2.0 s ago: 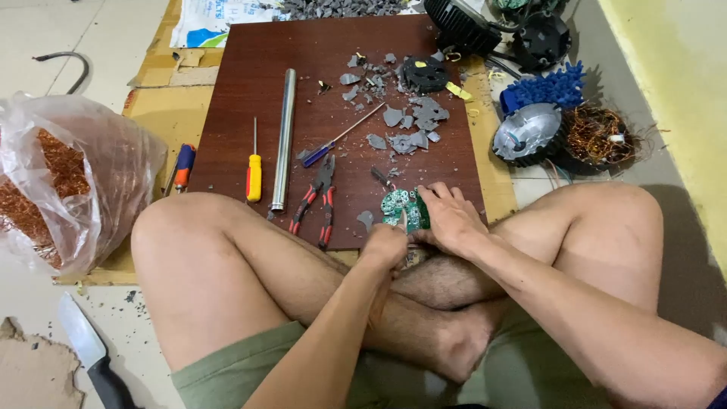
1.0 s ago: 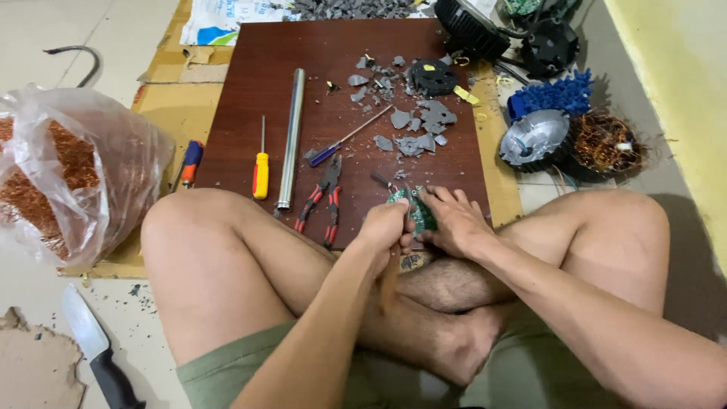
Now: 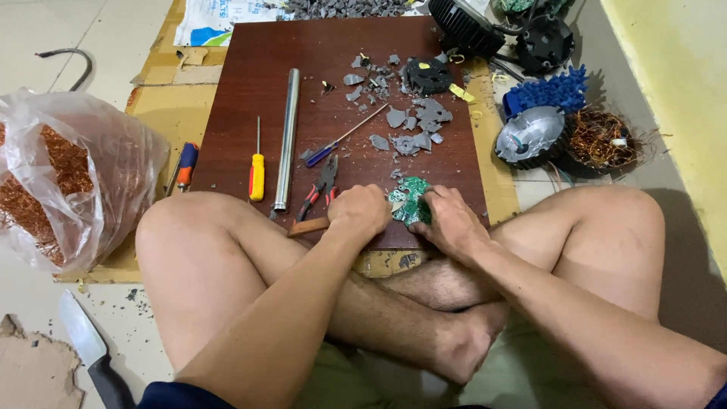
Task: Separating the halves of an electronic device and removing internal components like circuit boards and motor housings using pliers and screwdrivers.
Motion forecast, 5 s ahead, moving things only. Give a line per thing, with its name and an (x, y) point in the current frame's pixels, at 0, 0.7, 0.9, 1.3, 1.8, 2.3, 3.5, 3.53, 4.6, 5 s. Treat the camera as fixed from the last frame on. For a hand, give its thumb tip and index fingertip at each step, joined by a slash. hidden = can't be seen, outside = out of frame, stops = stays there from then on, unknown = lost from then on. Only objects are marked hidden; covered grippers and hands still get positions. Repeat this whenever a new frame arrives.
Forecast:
green circuit board: (410, 201) (413, 201) (412, 201) (407, 219) (410, 219) (410, 218) (407, 208) (406, 208) (401, 215) (405, 214)
small knife with wooden handle: (341, 218) (379, 217) (379, 218) (377, 220) (375, 222) hidden hidden hidden (375, 230) (374, 229)
left hand: (385, 203)/(369, 206) (394, 213)/(388, 220) (403, 220)/(406, 223) (389, 213)/(394, 222) (386, 222)/(381, 229) (383, 211)/(375, 217) (389, 228)/(393, 244) (389, 228)/(393, 243) (386, 237)/(386, 248) (381, 208)/(379, 217)

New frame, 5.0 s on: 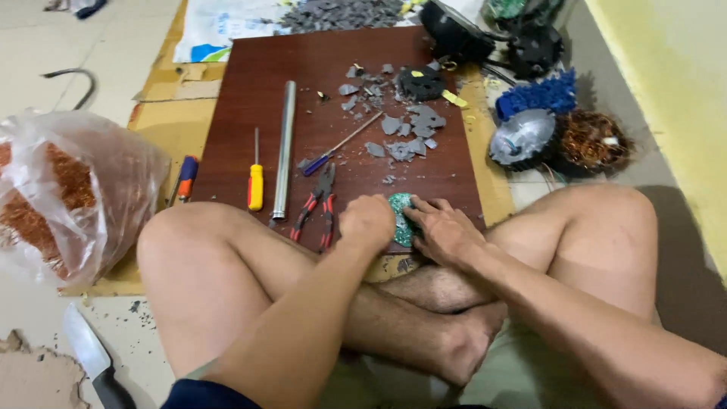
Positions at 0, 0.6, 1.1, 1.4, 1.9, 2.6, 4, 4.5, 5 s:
small knife with wooden handle: (372, 234) (371, 233) (368, 234) (339, 242) (321, 223) (320, 215) (329, 223) (333, 223) (339, 220)
left hand: (379, 214)/(377, 222) (381, 233)/(376, 239) (375, 228)/(371, 236) (363, 230)/(367, 241) (358, 221)/(362, 222) (355, 221)/(356, 229) (364, 230)/(363, 238) (365, 227)/(363, 233) (373, 229)/(375, 237)

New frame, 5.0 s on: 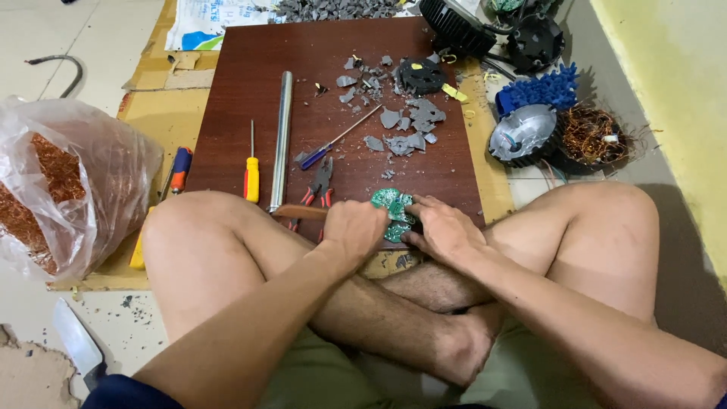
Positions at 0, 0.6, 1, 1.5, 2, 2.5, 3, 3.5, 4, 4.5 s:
green circuit board: (393, 214) (394, 213) (393, 205) (391, 203) (396, 196) (403, 193) (403, 192) (407, 188) (404, 191) (399, 202)
small knife with wooden handle: (336, 214) (334, 215) (348, 238) hidden hidden hidden hidden hidden (351, 219) (347, 237)
left hand: (372, 223)/(373, 231) (372, 220)/(370, 227) (375, 216)/(373, 220) (381, 236)/(375, 233) (393, 234)/(388, 231) (395, 224)/(391, 227) (392, 227)/(390, 225) (399, 213)/(389, 215) (383, 206)/(384, 212) (380, 215)/(379, 221)
right hand: (407, 236)/(404, 208) (410, 236)/(414, 207) (409, 237)/(415, 218) (415, 227)/(412, 218) (424, 234)/(415, 223) (435, 227)/(433, 231) (426, 228)/(422, 226) (426, 228)/(420, 223) (422, 225)/(418, 222) (414, 227)/(419, 202)

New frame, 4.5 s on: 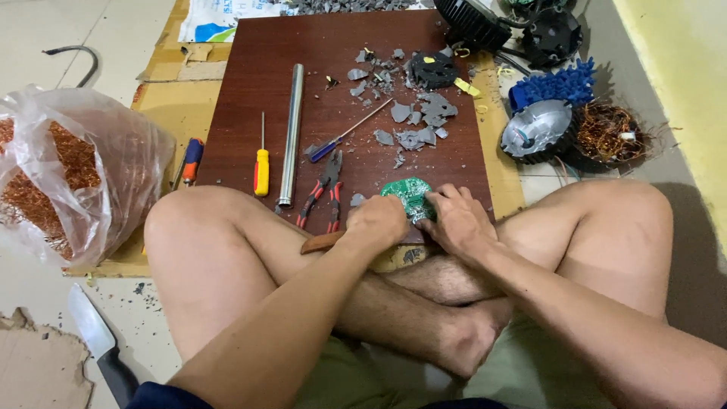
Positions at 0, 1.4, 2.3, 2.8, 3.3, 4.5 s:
green circuit board: (408, 199) (409, 198) (406, 189) (427, 188) (414, 202) (439, 192)
small knife with wooden handle: (354, 233) (363, 226) (311, 163) (333, 199) (336, 206) (332, 193)
left hand: (388, 212)/(387, 218) (393, 214)/(395, 226) (358, 156)/(362, 158) (378, 200)/(375, 205) (384, 209)/(379, 211) (375, 188)/(374, 194)
right hand: (422, 224)/(428, 199) (425, 223)/(426, 200) (423, 209)/(420, 198) (430, 206)/(450, 163) (408, 228)/(421, 196) (433, 186)/(436, 178)

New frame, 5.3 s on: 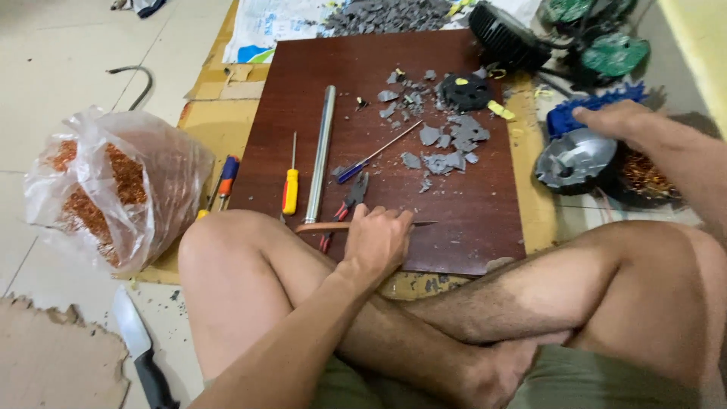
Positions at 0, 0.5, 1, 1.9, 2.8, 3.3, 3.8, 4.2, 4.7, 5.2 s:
small knife with wooden handle: (361, 225) (365, 227) (360, 226) (359, 203) (300, 186) (320, 197) (325, 196) (328, 196) stops
blue microfiber mitt: (591, 111) (658, 49) (715, 19) (434, 111) (441, 185) (441, 185) (441, 185) (466, 188) (448, 82) (467, 106)
blue-handled screwdriver: (375, 155) (375, 155) (375, 155) (375, 155) (351, 157) (336, 159) (337, 162) (328, 157) stops
black plastic disc: (465, 92) (465, 92) (465, 92) (465, 92) (465, 92) (469, 85) (584, 115) stops
pile of gray plastic fragments: (445, 136) (445, 136) (445, 136) (445, 136) (445, 136) (445, 136) (445, 136) (445, 136) (399, 104) (397, 103)
left hand: (409, 229)/(402, 227) (408, 224)/(396, 230) (400, 225)/(395, 228) (379, 195)/(368, 187) (308, 173)/(310, 182) (321, 182)/(319, 186) (332, 197)/(324, 193) (328, 192)/(328, 196) (332, 176)/(333, 192) (331, 182)/(329, 191)
right hand: (573, 108)/(605, 111) (662, 28)/(677, 40) outside (417, 135)/(439, 123) (448, 145)/(466, 146) (470, 121)/(470, 102) (489, 144)/(517, 123) (452, 212)/(460, 186) (437, 87)/(448, 78) (460, 116)/(469, 96)

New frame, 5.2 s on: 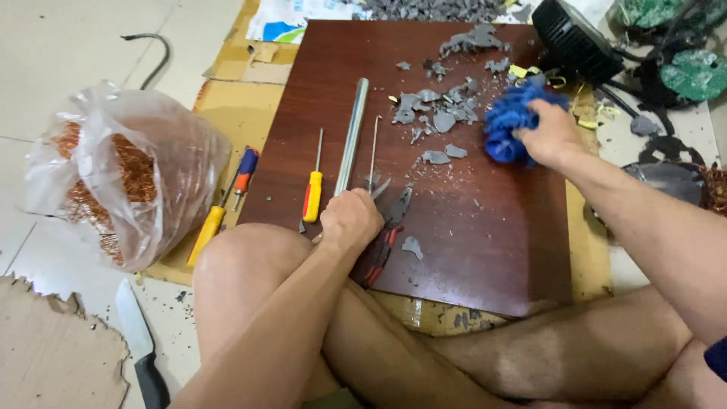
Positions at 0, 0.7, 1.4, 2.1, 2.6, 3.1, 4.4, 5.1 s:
blue microfiber mitt: (520, 120) (446, 134) (480, 199) (415, 125) (461, 175) (642, 103) (648, 159) (648, 159)
red and black pliers: (389, 233) (377, 205) (370, 193) (325, 172) (372, 190) (399, 203) (398, 207) (398, 210)
black finned motor housing with silver interior: (665, 187) (665, 187) (665, 187) (665, 187) (665, 187) (665, 187) (649, 202) (571, 234)
pile of gray plastic fragments: (441, 108) (421, 106) (447, 117) (462, 104) (448, 109) stops
left hand: (360, 193)/(356, 202) (375, 219)/(346, 208) (386, 209)/(355, 211) (357, 184)/(340, 202) (387, 199)/(359, 210) (412, 217)/(372, 220) (412, 250)/(405, 240) (414, 252)/(407, 240)
right hand: (513, 133)/(526, 109) (448, 162)/(444, 140) (481, 226)/(481, 198) (418, 147)/(421, 129) (467, 192)/(468, 181) (608, 119)/(635, 106) (647, 217)/(659, 230) (573, 276)/(559, 266)

